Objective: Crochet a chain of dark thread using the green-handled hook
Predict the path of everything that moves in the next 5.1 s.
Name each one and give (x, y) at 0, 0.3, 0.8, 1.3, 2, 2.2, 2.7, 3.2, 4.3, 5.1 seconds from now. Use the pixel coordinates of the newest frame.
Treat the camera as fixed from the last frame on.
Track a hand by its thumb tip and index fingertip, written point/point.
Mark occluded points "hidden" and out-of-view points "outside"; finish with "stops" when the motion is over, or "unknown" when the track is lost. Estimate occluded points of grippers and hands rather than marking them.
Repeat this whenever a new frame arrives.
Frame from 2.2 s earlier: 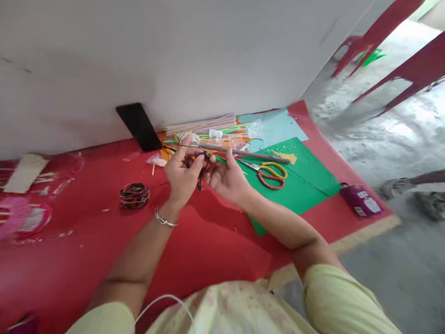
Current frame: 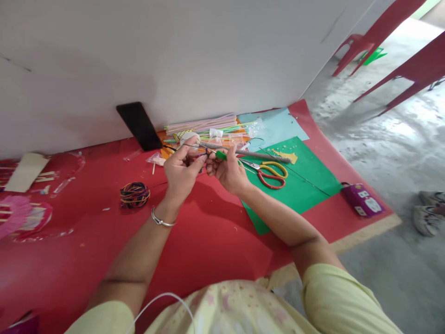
green-handled crochet hook: (221, 156) (220, 158) (222, 158) (223, 161) (226, 166) (227, 163) (227, 180) (226, 179) (221, 163) (219, 158)
dark multicolored crocheted chain: (207, 161) (205, 165) (205, 167) (210, 177) (214, 177) (213, 174) (206, 161) (203, 160) (207, 161) (204, 167)
left hand: (207, 155)/(200, 142) (207, 157)/(200, 142) (209, 160)/(204, 147) (208, 169)/(208, 155) (204, 173)/(209, 163) (204, 172)/(208, 161) (204, 165)/(203, 151) (201, 164)/(202, 153) (208, 163)/(207, 151) (206, 156)/(204, 148)
right hand: (232, 139)/(212, 157) (227, 137)/(212, 161) (229, 136)/(213, 160) (220, 142)/(216, 166) (219, 155)/(220, 171) (221, 152)/(221, 170) (210, 171)/(208, 171) (208, 173)/(205, 165) (222, 151)/(210, 161) (227, 141)/(211, 163)

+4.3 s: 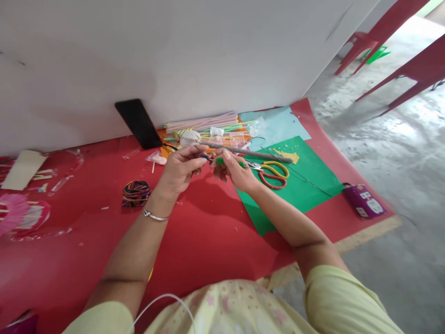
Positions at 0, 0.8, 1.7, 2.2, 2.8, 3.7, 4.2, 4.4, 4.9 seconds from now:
green-handled crochet hook: (222, 162) (220, 157) (220, 158) (219, 160) (225, 167) (229, 169) (228, 169) (229, 168) (220, 155)
dark multicolored crocheted chain: (208, 160) (204, 166) (201, 171) (195, 175) (195, 174) (207, 166) (200, 171) (200, 171) (205, 161)
left hand: (208, 162)/(207, 150) (206, 155)/(204, 147) (204, 153)/(201, 149) (199, 160)/(201, 150) (196, 161)/(201, 152) (204, 164)/(202, 155) (201, 164)/(201, 156) (201, 165)/(202, 156) (204, 157)/(203, 147)
right hand: (223, 150)/(211, 160) (229, 140)/(211, 162) (226, 140)/(211, 161) (227, 152)/(209, 168) (215, 179)/(205, 161) (218, 182)/(210, 166) (217, 180)/(213, 169) (218, 177)/(215, 171) (223, 133)/(211, 157)

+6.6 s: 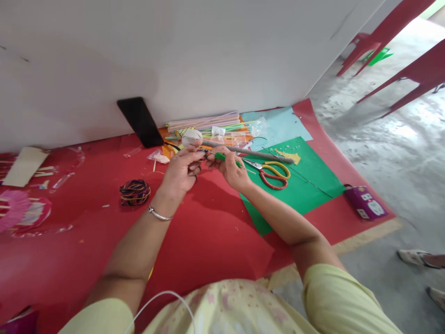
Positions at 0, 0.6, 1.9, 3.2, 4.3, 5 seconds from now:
dark multicolored crocheted chain: (204, 159) (201, 160) (200, 162) (201, 164) (202, 168) (202, 167)

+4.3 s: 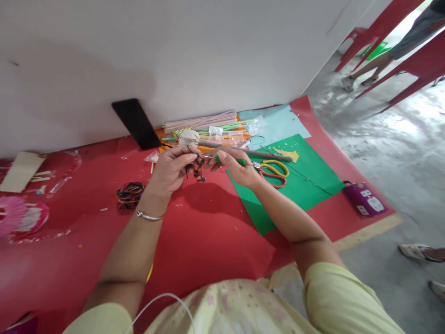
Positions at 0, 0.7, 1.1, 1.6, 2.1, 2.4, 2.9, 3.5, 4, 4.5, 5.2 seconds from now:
right hand: (218, 151)/(210, 165) (217, 148)/(210, 162) (217, 148)/(209, 161) (217, 154)/(209, 165) (216, 157)/(207, 165) (216, 155)/(207, 166) (215, 157)/(207, 166) (213, 156)/(205, 165) (219, 154)/(207, 163) (222, 164)/(210, 163) (217, 150)/(204, 160)

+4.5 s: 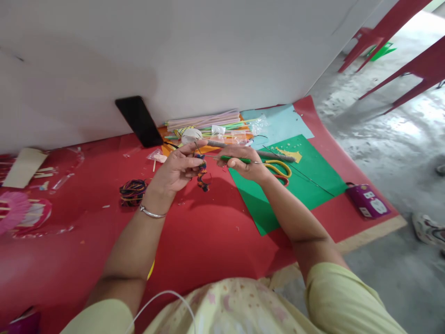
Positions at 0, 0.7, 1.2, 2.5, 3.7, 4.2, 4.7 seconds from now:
dark multicolored crocheted chain: (202, 174) (206, 164) (205, 161) (209, 158) (210, 170) (210, 174) (210, 170)
left hand: (203, 163)/(206, 145) (210, 156)/(203, 144) (205, 151)/(202, 143) (213, 158)/(201, 131) (214, 164)/(208, 146) (210, 166)/(209, 145) (207, 167)/(207, 143)
right hand: (226, 163)/(213, 161) (221, 149)/(207, 159) (222, 151)/(209, 166) (233, 140)/(214, 157) (220, 141)/(215, 163) stops

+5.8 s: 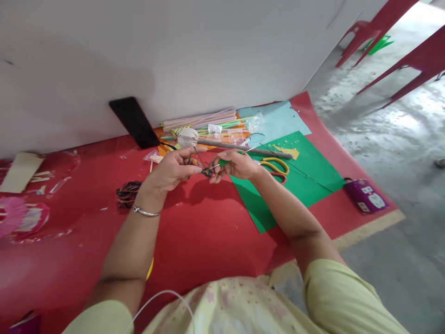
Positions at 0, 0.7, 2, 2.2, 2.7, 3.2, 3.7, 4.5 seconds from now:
green-handled crochet hook: (222, 163) (224, 176) (218, 159) (217, 154) (217, 155) (216, 158) (217, 157) (220, 160)
dark multicolored crocheted chain: (209, 172) (204, 157) (201, 175) (208, 169) (204, 168) (205, 168) (207, 171) (199, 173)
left hand: (203, 171)/(206, 151) (202, 160)/(197, 140) (203, 163)/(203, 147) (203, 155)/(200, 144) (203, 155)/(201, 144) (198, 163)/(205, 147) (202, 159)/(202, 140) (196, 161)/(202, 149)
right hand: (212, 152)/(216, 167) (208, 166)/(204, 169) (216, 142)/(210, 162) (220, 136)/(212, 157) (228, 139)/(209, 157) (225, 147)/(205, 165) (227, 144)/(205, 164) (222, 170)/(203, 161)

